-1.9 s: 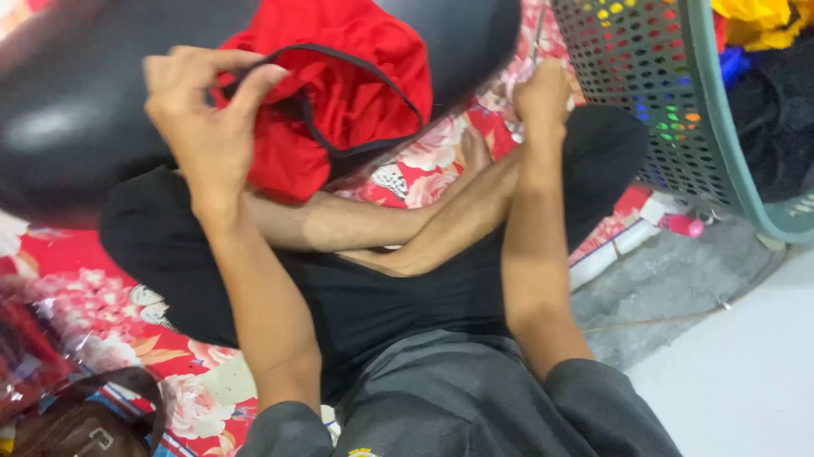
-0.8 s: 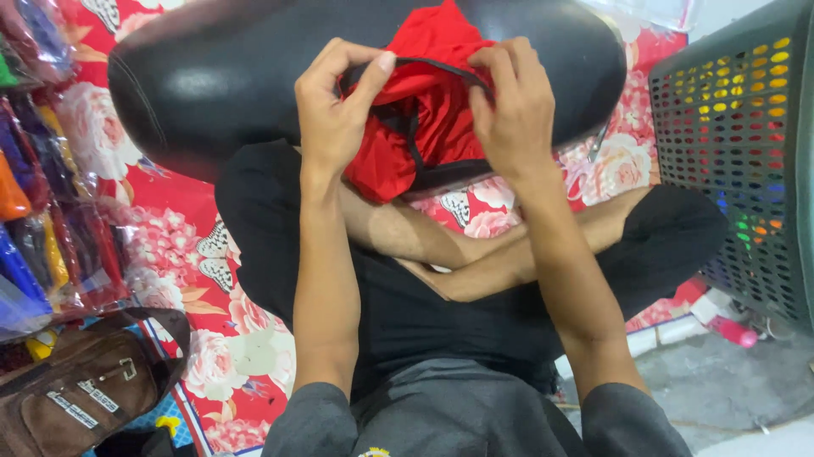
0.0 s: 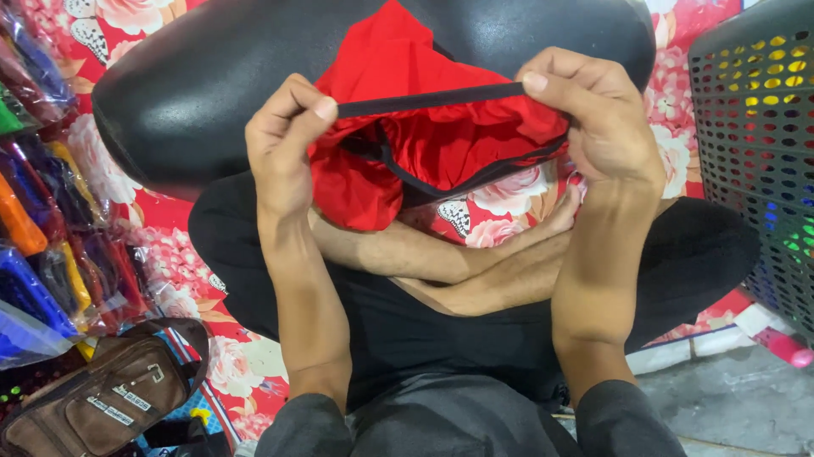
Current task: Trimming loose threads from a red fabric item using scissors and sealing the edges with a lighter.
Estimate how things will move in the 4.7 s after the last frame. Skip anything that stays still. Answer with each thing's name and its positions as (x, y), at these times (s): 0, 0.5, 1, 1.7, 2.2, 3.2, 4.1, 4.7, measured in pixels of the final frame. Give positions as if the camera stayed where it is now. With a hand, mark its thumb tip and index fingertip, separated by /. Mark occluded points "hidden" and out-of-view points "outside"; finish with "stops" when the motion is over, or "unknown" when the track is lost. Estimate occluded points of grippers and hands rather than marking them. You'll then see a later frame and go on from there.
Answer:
red fabric cover with black elastic trim: (420, 121) (412, 100) (395, 94) (387, 95) (381, 97) (399, 112) stops
left hand: (327, 111)/(329, 121) (331, 104)/(331, 108) (303, 121)/(300, 136) (351, 111)/(343, 99) (292, 123)/(266, 136) (343, 113)/(345, 128) (365, 108)/(372, 119) (377, 90)/(371, 78)
right hand: (536, 83)/(521, 87) (526, 60)/(521, 80) (535, 87)/(518, 103) (430, 115)/(439, 117) (475, 98)/(475, 103) (501, 90)/(502, 110) (457, 96)/(494, 22) (443, 118)/(441, 118)

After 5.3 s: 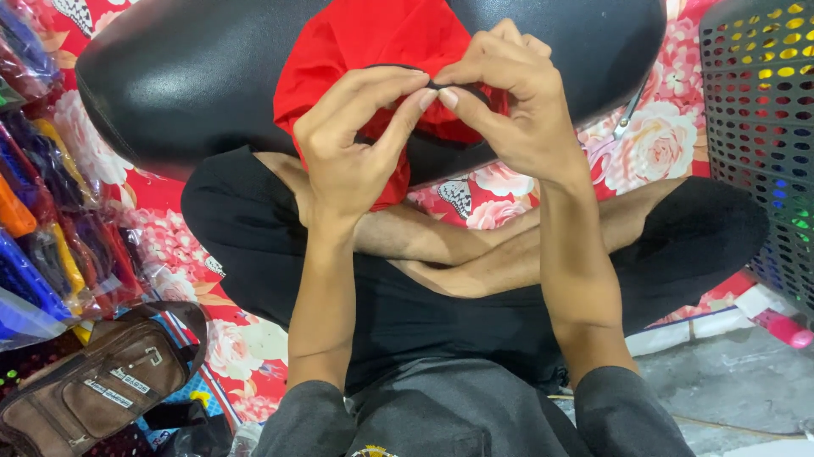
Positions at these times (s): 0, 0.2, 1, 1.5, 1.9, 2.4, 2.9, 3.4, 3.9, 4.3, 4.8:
red fabric cover with black elastic trim: (375, 63) (382, 58) (378, 97) (412, 88) (392, 84) (398, 89) (399, 87) (386, 91) (391, 98) (387, 91) (381, 82)
left hand: (429, 97)/(421, 79) (415, 88)/(412, 84) (532, 258)/(474, 252) (408, 117)/(424, 53) (374, 80)/(377, 90) (337, 96)/(317, 63) (350, 76)/(353, 92) (335, 86)/(327, 78) (332, 84)/(337, 91) (314, 82)/(322, 60) (359, 89)/(361, 101)
right hand: (437, 98)/(432, 93) (438, 103)/(431, 97) (467, 80)/(463, 74) (456, 112)/(461, 100) (450, 89)/(471, 84) (489, 67)/(488, 79) (472, 69)/(477, 79) (462, 68)/(467, 45) (483, 57)/(482, 82) (475, 57)/(481, 61) (436, 85)/(447, 90)

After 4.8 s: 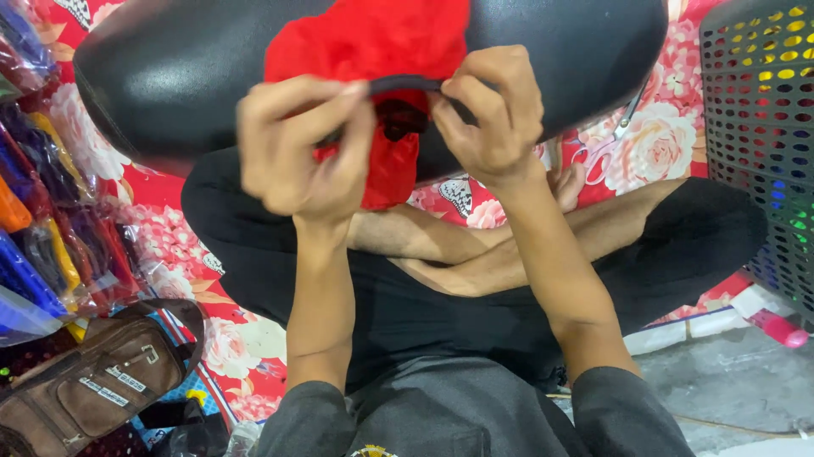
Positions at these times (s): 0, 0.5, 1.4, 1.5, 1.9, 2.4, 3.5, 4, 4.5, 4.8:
red fabric cover with black elastic trim: (379, 74) (385, 89) (394, 86) (393, 87) (387, 87) (372, 86) (388, 116) (394, 125) (415, 130) (425, 140)
left hand: (356, 81)/(358, 94) (273, 94)/(263, 108) (270, 73)/(256, 88) (276, 73)/(264, 85) (271, 72)/(253, 85) (248, 69)/(223, 81) (271, 66)/(254, 69) (260, 84)/(249, 82) (340, 125)/(337, 48) (448, 120)/(418, 93)
right hand: (435, 78)/(446, 82) (491, 74)/(503, 49) (469, 73)/(482, 66) (472, 70)/(489, 53) (450, 120)/(455, 77) (431, 96)/(411, 68) (471, 45)/(464, 81) (469, 46)/(458, 88) (462, 51)/(461, 89) (453, 59)/(454, 90)

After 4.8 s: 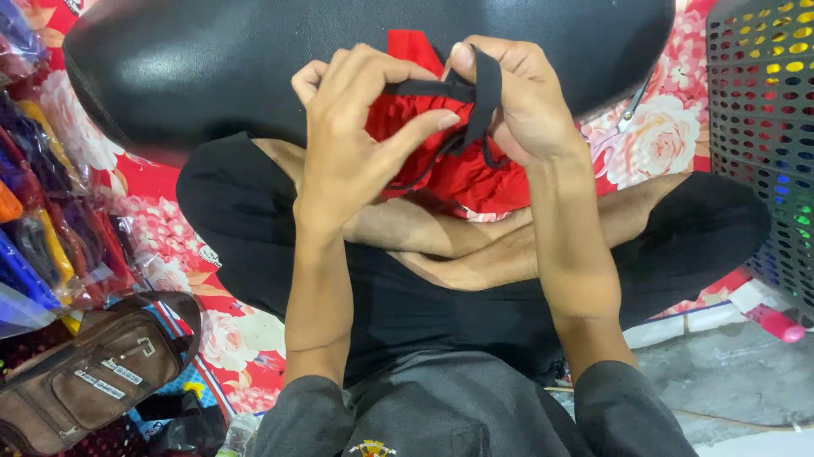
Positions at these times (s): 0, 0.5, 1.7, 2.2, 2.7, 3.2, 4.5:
red fabric cover with black elastic trim: (432, 137) (438, 133) (446, 150) (480, 171) (499, 191) (495, 198) (515, 179)
pink-handled scissors: (623, 124) (623, 124) (623, 124) (623, 124) (611, 147) (613, 143) (552, 200)
left hand: (456, 117)/(427, 89) (423, 97)/(415, 86) (450, 99)/(443, 69) (498, 121)/(497, 104) (519, 144)/(520, 137) (513, 154)/(520, 138) (529, 156)/(530, 145)
right hand: (463, 55)/(462, 87) (496, 100)/(458, 68) (447, 100)/(443, 89) (505, 128)/(529, 119) (591, 173)/(598, 175) (594, 162)/(607, 159) (528, 240)/(554, 223)

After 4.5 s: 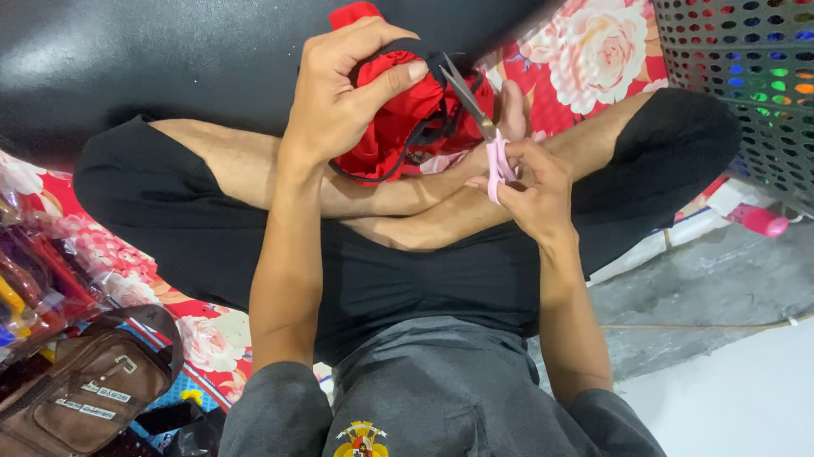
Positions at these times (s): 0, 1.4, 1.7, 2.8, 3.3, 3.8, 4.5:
pink-handled scissors: (490, 132) (492, 128) (492, 127) (493, 125) (503, 121) (498, 132) (498, 133)
left hand: (422, 72)/(419, 58) (419, 70)/(415, 56) (419, 70)/(415, 56) (419, 69)/(412, 55) (418, 64)/(413, 50) (417, 65)/(416, 41) (421, 71)/(412, 61)
right hand: (472, 185)/(497, 159) (476, 175)/(503, 153) (481, 174)/(504, 156) (482, 169)/(505, 158) (488, 163)/(513, 156) (477, 175)/(506, 161) (483, 169)/(509, 157)

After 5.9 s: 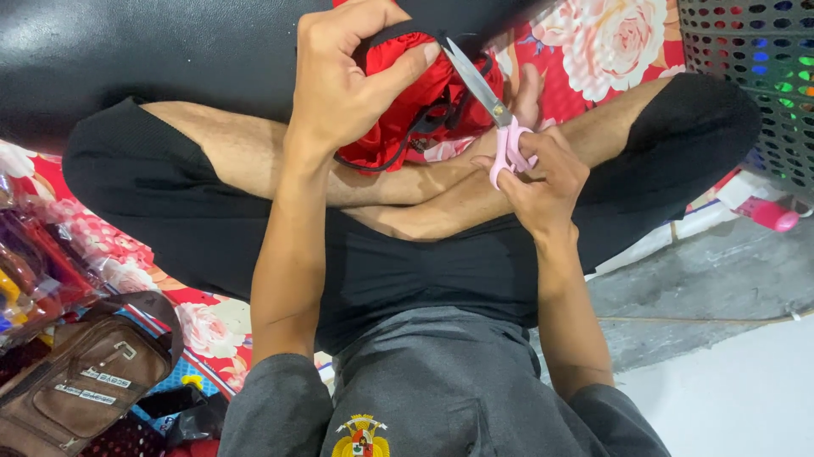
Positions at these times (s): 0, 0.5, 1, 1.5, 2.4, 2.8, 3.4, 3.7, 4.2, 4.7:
pink-handled scissors: (501, 116) (501, 115) (500, 115) (539, 109) (521, 30) (531, 30) (528, 33) stops
left hand: (428, 48)/(416, 44) (428, 49)/(416, 44) (430, 50)/(418, 46) (439, 56)/(431, 42) (446, 67)/(444, 61) (448, 62)/(448, 31) (448, 53)/(448, 38) (445, 51)/(442, 40) (442, 47)/(441, 36) (442, 51)/(444, 33)
right hand: (481, 160)/(511, 147) (482, 158)/(511, 148) (479, 162)/(508, 145) (502, 152)/(532, 132) (466, 74)/(502, 60) (470, 71)/(505, 57) (468, 73)/(504, 58) (464, 71)/(501, 56) stops

